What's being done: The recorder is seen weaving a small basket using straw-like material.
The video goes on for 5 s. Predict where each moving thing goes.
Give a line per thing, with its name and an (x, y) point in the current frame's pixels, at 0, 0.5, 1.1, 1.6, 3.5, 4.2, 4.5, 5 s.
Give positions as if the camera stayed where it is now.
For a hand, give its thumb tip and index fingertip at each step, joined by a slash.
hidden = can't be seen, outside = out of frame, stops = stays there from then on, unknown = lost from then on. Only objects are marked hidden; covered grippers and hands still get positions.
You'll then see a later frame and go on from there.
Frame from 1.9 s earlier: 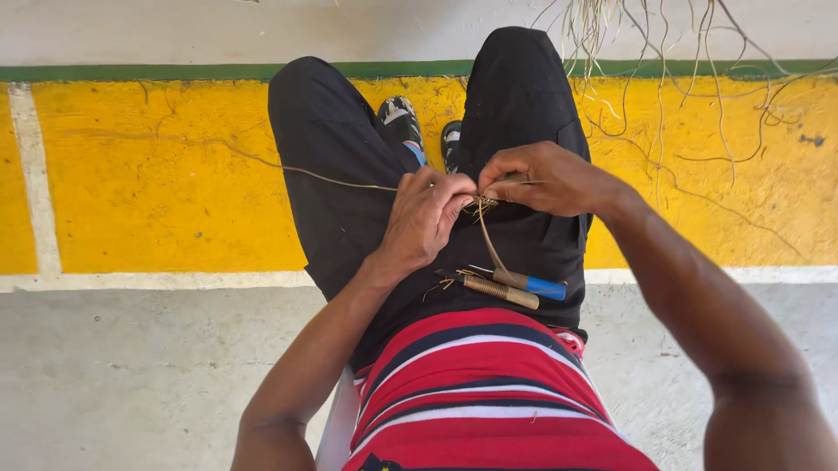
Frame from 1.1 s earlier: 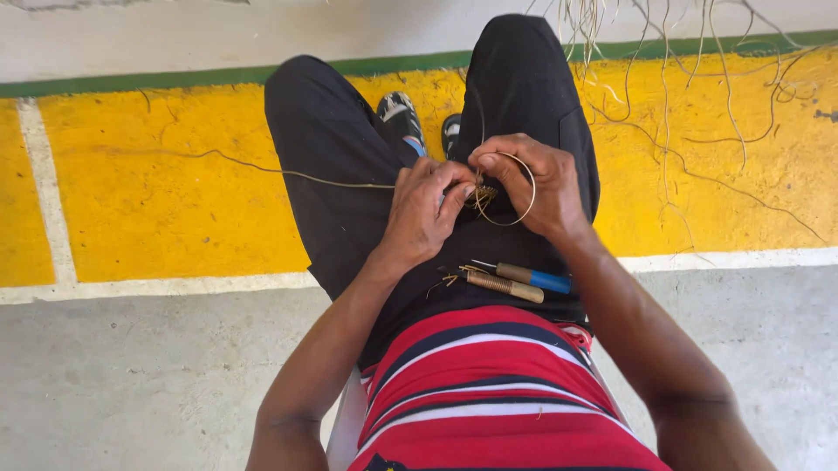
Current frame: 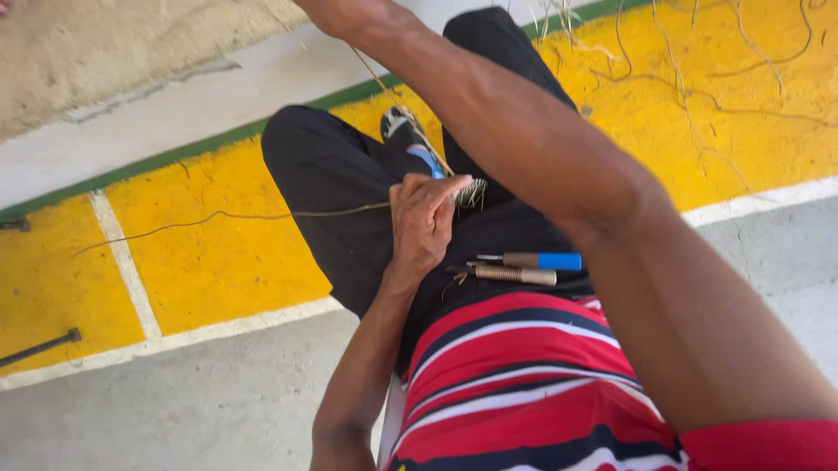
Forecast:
flat tan straw strand: (491, 191) (441, 116) (490, 87) (546, 283) hidden (464, 81) (522, 252) (513, 265)

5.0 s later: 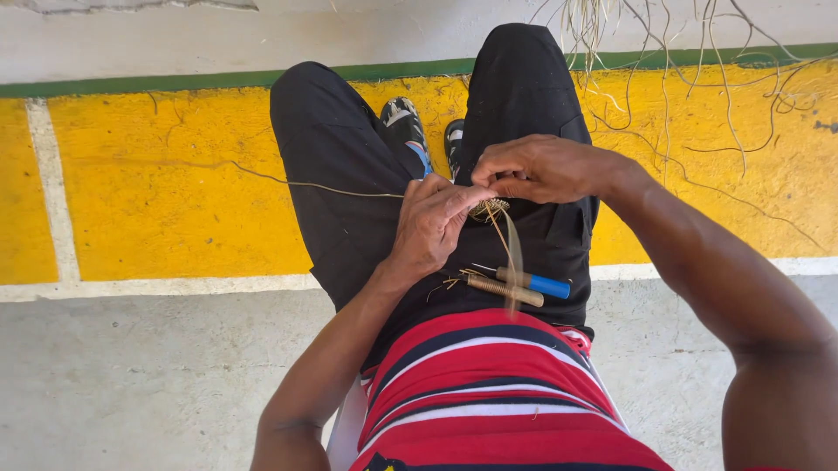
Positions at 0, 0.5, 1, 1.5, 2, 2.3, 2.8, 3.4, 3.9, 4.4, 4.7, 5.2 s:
flat tan straw strand: (513, 281) (479, 165) (515, 232) (517, 162) (520, 64) (513, 76) (526, 102) (530, 101) (528, 101) (541, 105) (573, 149) (529, 260)
left hand: (472, 206)/(491, 190) (472, 213)/(493, 188) (474, 208)/(488, 196) (474, 205)/(490, 192) (465, 198)/(477, 189) (469, 193)/(482, 183) (471, 197)/(484, 181) (474, 201)/(486, 183) (473, 203)/(486, 185) (473, 208)/(487, 183) (468, 205)/(485, 182) (472, 213)/(471, 195)
right hand: (493, 196)/(479, 185) (487, 88)/(485, 89) (490, 189)/(479, 176) outside outside (506, 199)/(512, 182) (493, 208)/(496, 201) (492, 210)/(497, 202) (493, 211)/(496, 204) (496, 209)/(498, 201) (489, 205)/(493, 196) (505, 190)/(498, 181)

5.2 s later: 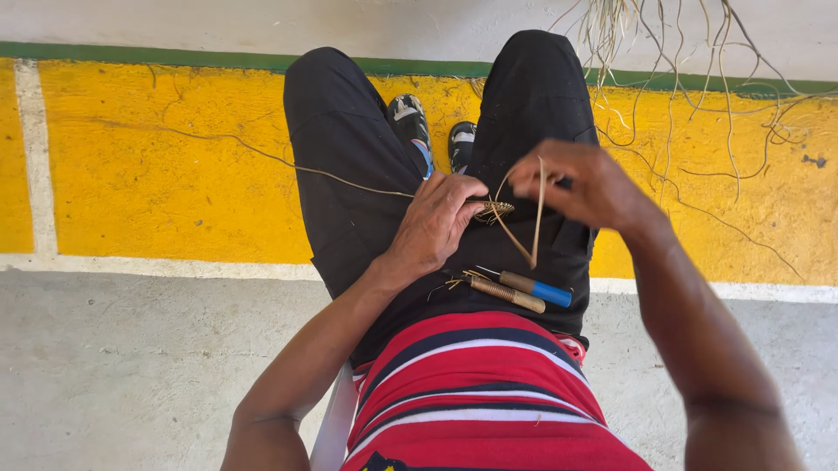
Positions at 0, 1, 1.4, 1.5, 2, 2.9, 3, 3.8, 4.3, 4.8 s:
small woven basket piece: (491, 209) (494, 214) (499, 209) (495, 207) (491, 212) (497, 218) (499, 215) (494, 229) (481, 222) (482, 195)
flat tan straw strand: (534, 259) (496, 268) (497, 222) (492, 212) (494, 195) (527, 221) (483, 223) (496, 223) hidden hidden
blue-handled awl: (534, 288) (534, 288) (534, 288) (534, 288) (534, 288) (534, 288) (534, 288) (534, 288) (534, 288) (511, 271)
left hand: (480, 208)/(483, 190) (480, 215)/(489, 207) (485, 215)/(490, 206) (482, 215)/(484, 205) (484, 214)/(483, 201) (484, 207)/(488, 201) (483, 212)/(489, 201) (482, 221)/(482, 216) (472, 209)/(471, 207) (467, 190)/(490, 172)
right hand: (516, 187)/(510, 177) (500, 207)/(500, 205) (539, 97)/(539, 94) (523, 177)/(522, 170) (505, 216)/(513, 206) (532, 187)/(524, 169) (528, 190)/(519, 166) (527, 154)/(522, 146) (555, 173)/(571, 135) (493, 299)/(488, 274)

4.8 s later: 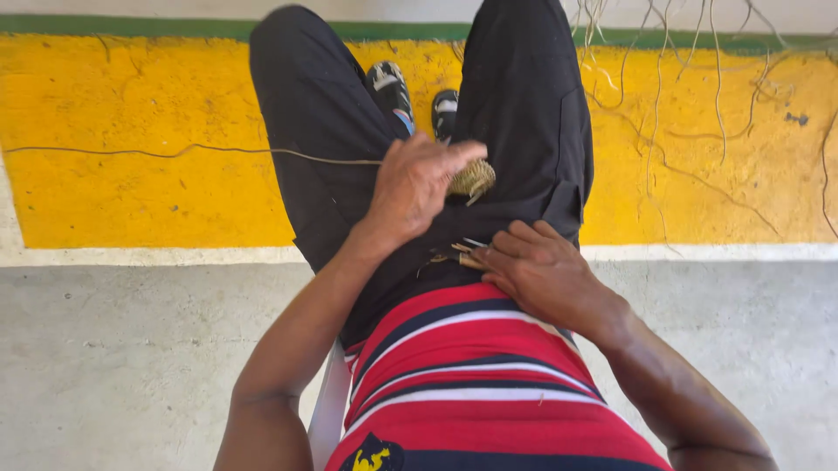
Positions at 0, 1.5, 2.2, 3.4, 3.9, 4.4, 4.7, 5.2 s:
small woven basket piece: (473, 178) (474, 196) (477, 197) (470, 212) (481, 203) (471, 176) (477, 169) (483, 168)
blue-handled awl: (504, 255) (534, 207) (533, 207) (517, 199) (516, 187) (534, 206) (518, 206) (505, 201)
left hand: (457, 173)/(480, 153) (470, 181)/(468, 179) (471, 184)/(469, 182) (460, 207)/(464, 190) (476, 203)/(484, 187) (464, 174)/(461, 158) (471, 172)/(464, 161) (479, 173)/(470, 165)
right hand: (487, 284)/(481, 259) (513, 209)/(510, 185) (510, 209)/(509, 188) (490, 208)/(485, 196) (490, 202)/(489, 188) (507, 206)/(509, 169) (497, 206)/(497, 174) (493, 201)/(494, 171)

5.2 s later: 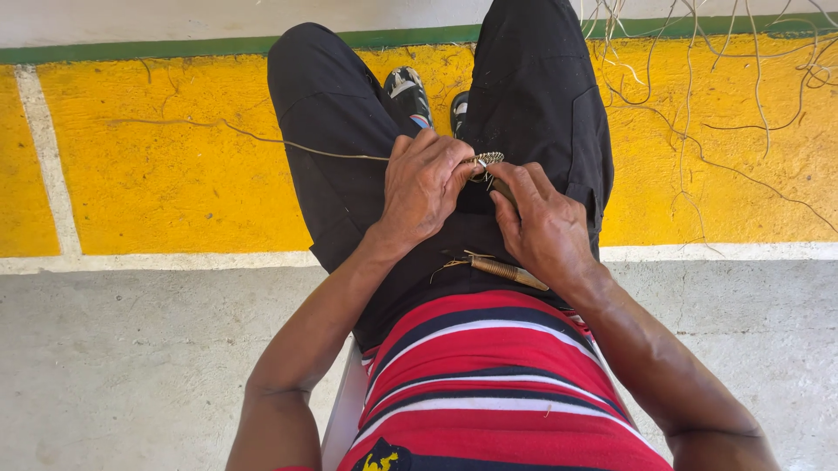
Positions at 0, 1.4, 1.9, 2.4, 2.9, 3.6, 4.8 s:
small woven basket piece: (483, 162) (495, 135) (500, 125) (496, 120) (496, 121) (501, 115) (479, 132)
blue-handled awl: (508, 195) (544, 244) stops
thin pale straw strand: hidden hidden hidden hidden outside hidden (613, 170)
left hand: (480, 168)/(470, 160) (490, 142)/(489, 134) (502, 139)/(495, 123) (503, 134)/(493, 119) (502, 132)/(493, 117) (503, 125)/(496, 108) (466, 103)/(485, 115)
right hand: (494, 196)/(495, 166) outside outside outside outside outside (806, 229)/(821, 239)

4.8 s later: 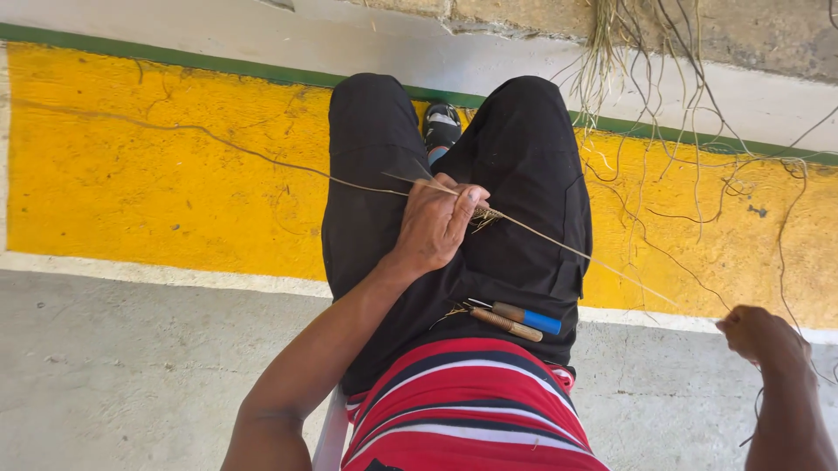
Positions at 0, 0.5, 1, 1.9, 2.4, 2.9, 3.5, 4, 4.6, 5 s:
thin pale straw strand: (576, 253) (466, 193) (508, 220) (519, 281) (516, 286) (509, 284) (492, 285) stops
left hand: (477, 190)/(487, 199) (483, 203)/(481, 196) (484, 200)/(479, 196) (477, 210)/(479, 197) (477, 211)/(481, 202) (477, 211)/(480, 200) (472, 221)/(480, 212) (474, 219)/(479, 213) (471, 226)/(481, 219) (472, 226)/(481, 223)
right hand: (715, 319)/(725, 328) (462, 196)/(468, 176) (467, 159)/(467, 159) (485, 223)/(494, 243) (481, 219)/(490, 239) (491, 228)/(491, 234) (497, 213)/(499, 207) (497, 216)/(490, 208) (505, 202)/(497, 200) (500, 201)/(497, 198)

